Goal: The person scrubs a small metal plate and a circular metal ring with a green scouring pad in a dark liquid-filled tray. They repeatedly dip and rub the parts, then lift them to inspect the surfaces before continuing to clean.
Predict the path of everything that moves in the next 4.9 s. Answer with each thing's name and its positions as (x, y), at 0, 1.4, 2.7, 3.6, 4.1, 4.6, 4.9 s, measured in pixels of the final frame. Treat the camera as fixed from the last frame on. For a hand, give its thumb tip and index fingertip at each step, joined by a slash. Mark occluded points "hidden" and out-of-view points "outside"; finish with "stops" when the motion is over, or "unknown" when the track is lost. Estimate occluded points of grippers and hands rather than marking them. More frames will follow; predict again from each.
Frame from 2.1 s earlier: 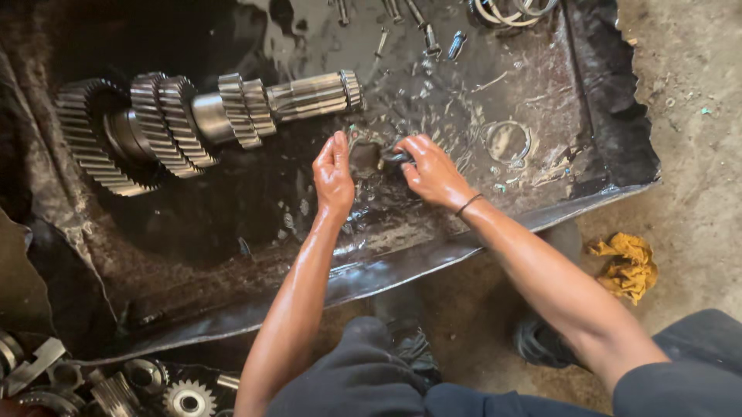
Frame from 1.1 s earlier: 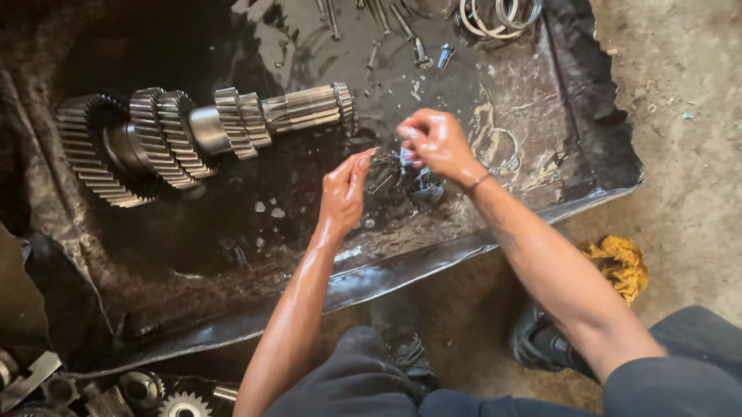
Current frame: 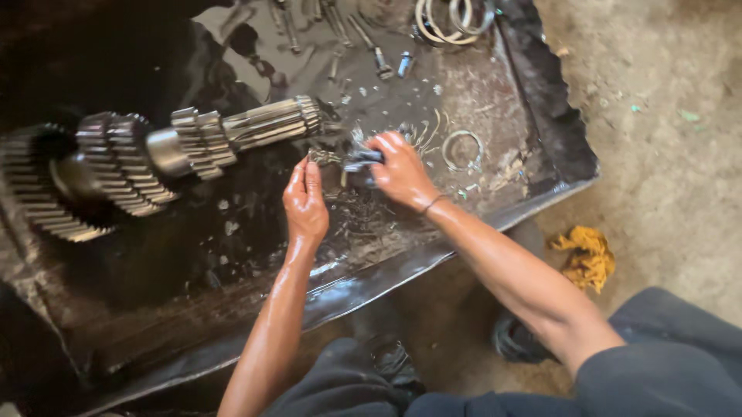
rectangular metal cover plate: (332, 167) (337, 195) (352, 197) (360, 189) (356, 187) (347, 179) (344, 185)
thin metal ring: (463, 151) (460, 147) (369, 145) (356, 144) (345, 153) (321, 178) (331, 170)
crumpled blue scrubbing rag: (363, 158) (353, 205) stops
left hand: (313, 160)/(316, 152) (319, 178)/(324, 172) (321, 190)/(346, 173) (340, 191)/(352, 180) (338, 188)/(349, 177) (327, 186)/(344, 177) (326, 184)/(341, 170)
right hand: (368, 177)/(360, 158) (448, 163)/(469, 128) (389, 122)/(388, 122) (385, 124)/(384, 126) (380, 129)/(376, 128) (368, 130)/(366, 128) (372, 132)/(370, 128)

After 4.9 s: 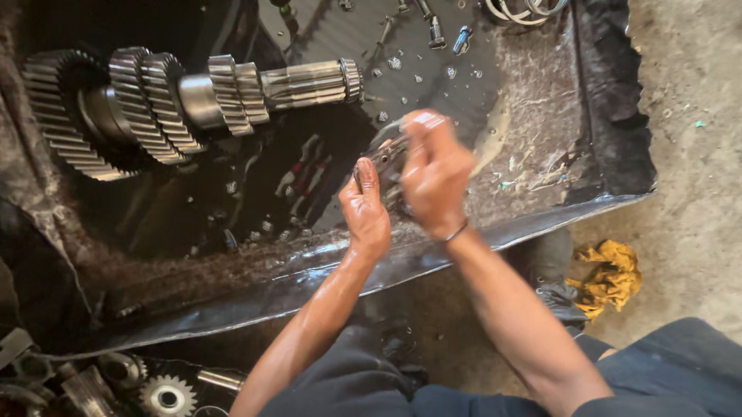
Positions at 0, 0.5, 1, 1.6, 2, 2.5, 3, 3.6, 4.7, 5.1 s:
rectangular metal cover plate: (388, 164) (388, 162) (399, 161) (406, 158) (413, 163) (407, 157) (401, 160) (385, 165) (388, 173) (406, 176)
thin metal ring: (398, 149) (395, 151) (462, 103) (483, 99) (469, 105) (496, 96) (458, 113) (411, 131) (394, 126) (443, 125)
left hand: (371, 161)/(385, 148) (365, 159)/(385, 147) (369, 163)/(383, 158) (387, 174)/(392, 155) (402, 182)/(402, 159) (389, 175)/(392, 153) (384, 172)/(391, 154) (328, 174)/(376, 145) (339, 156)/(392, 143) (358, 158)/(396, 137)
right hand: (435, 113)/(433, 108) (428, 106)/(424, 103) (463, 87)/(461, 85) (505, 72)/(502, 74) (486, 74)/(482, 76) (509, 74)/(503, 78) (476, 85)/(474, 87) (419, 105)/(416, 104) (410, 97)/(413, 93) (457, 96)/(453, 101)

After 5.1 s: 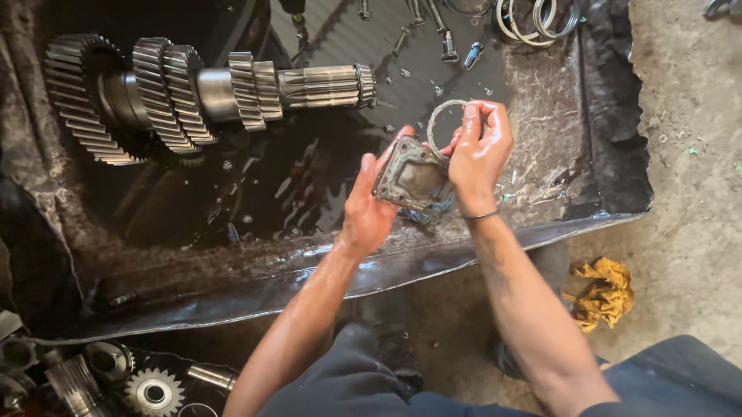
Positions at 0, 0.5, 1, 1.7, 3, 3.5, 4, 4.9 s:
rectangular metal cover plate: (415, 177) (392, 182) (381, 185) (390, 178) (387, 175) (386, 173) (389, 172) (459, 125)
thin metal ring: (453, 130) (415, 140) (374, 180) (401, 138) (391, 160) (391, 158) (481, 125) (651, 62)
left hand: (368, 158)/(406, 139) (351, 156)/(384, 127) (335, 144)/(393, 128) (332, 151)/(380, 126) (348, 157)/(376, 127) (347, 154)/(373, 125) (346, 154)/(374, 124) (458, 80)/(466, 47)
right hand: (469, 102)/(464, 107) (423, 117)/(422, 118) (388, 136)/(381, 129) (400, 125)/(396, 117) (406, 121)/(399, 115) (405, 124)/(399, 118) (406, 122)/(400, 120) (640, 44)/(628, 27)

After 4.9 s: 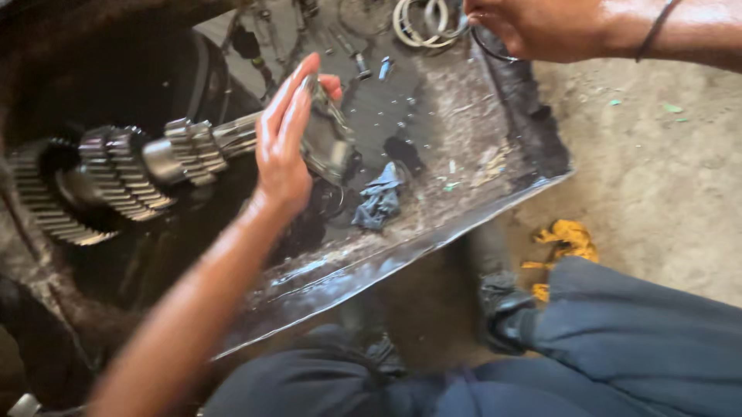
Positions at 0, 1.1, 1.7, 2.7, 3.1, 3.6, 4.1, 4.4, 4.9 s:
rectangular metal cover plate: (326, 132) (384, 134) (388, 126) (437, 144) (411, 140) (397, 130) (394, 127) (386, 128) (374, 139)
thin metal ring: (496, 37) (444, 86) (460, 109) hidden hidden hidden hidden hidden (437, 124)
left hand: (300, 96)/(315, 63) (338, 122)/(349, 95) (316, 131)/(340, 88) (398, 121)/(424, 94) (368, 123)/(391, 93) (342, 131)/(348, 97) (331, 139)/(343, 98) (338, 144)/(349, 99) (326, 154)/(344, 108)
right hand: (480, 24)/(466, 12) (453, 59)/(447, 61) (473, 82)/(465, 81) (435, 126)/(458, 129) (441, 141)/(446, 140) (432, 149)/(426, 149) (420, 154)/(418, 152) (414, 150)/(411, 150) (448, 87)/(439, 94)

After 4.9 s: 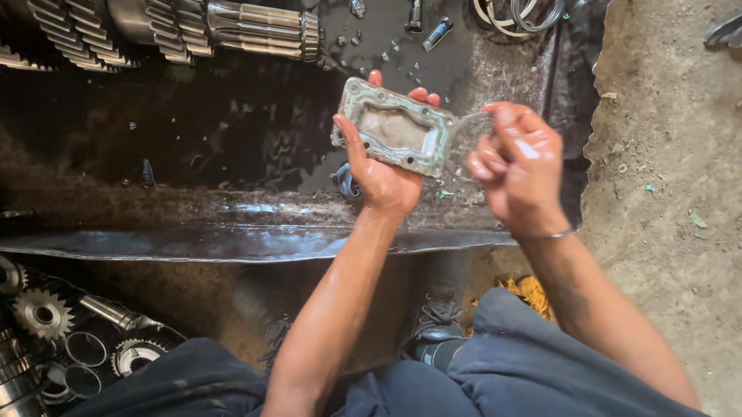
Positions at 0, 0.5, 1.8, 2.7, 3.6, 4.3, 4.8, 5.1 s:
rectangular metal cover plate: (394, 127) (393, 129) (392, 129) (389, 133) (395, 143) stops
thin metal ring: (473, 146) (462, 151) (448, 186) (451, 171) (447, 193) (436, 200) (439, 194) (435, 201)
left hand: (331, 121)/(376, 72) (339, 118)/(380, 73) (339, 115)/(391, 75) (338, 118)/(392, 86) (341, 120)/(398, 93) (341, 118)/(397, 91) (336, 130)/(385, 88) (336, 131)/(387, 87)
right hand: (507, 111)/(492, 113) (433, 187)/(463, 113) (423, 201)/(454, 159) (429, 190)/(454, 150) (425, 193)/(452, 154) (414, 204)/(433, 153) (418, 198)/(444, 162) (417, 194)/(443, 157)

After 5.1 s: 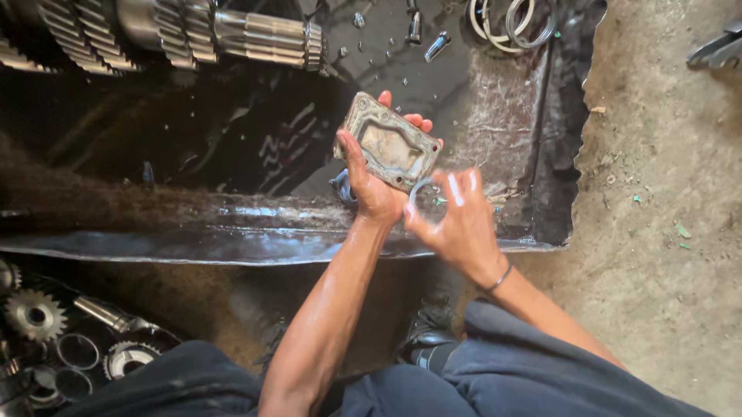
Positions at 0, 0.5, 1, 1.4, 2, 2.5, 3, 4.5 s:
rectangular metal cover plate: (388, 144) (401, 142) (419, 142) (426, 144) (430, 140) (433, 145) (443, 158) (432, 145)
thin metal ring: (431, 203) (434, 192) (434, 198) (430, 195) (431, 192) (435, 201) (446, 193) (434, 179)
left hand: (334, 131)/(386, 88) (342, 130)/(405, 91) (367, 113)/(440, 93) (371, 117)/(443, 94) (371, 114)/(451, 95) (377, 115)/(456, 98) (409, 120)/(475, 118) (405, 124)/(443, 99)
right hand: (414, 196)/(440, 160) (415, 206)/(430, 159) (414, 204)/(431, 153) (402, 205)/(424, 156) (410, 213)/(428, 165) (415, 213)/(431, 171) (426, 209)/(456, 169) (411, 199)/(439, 146)

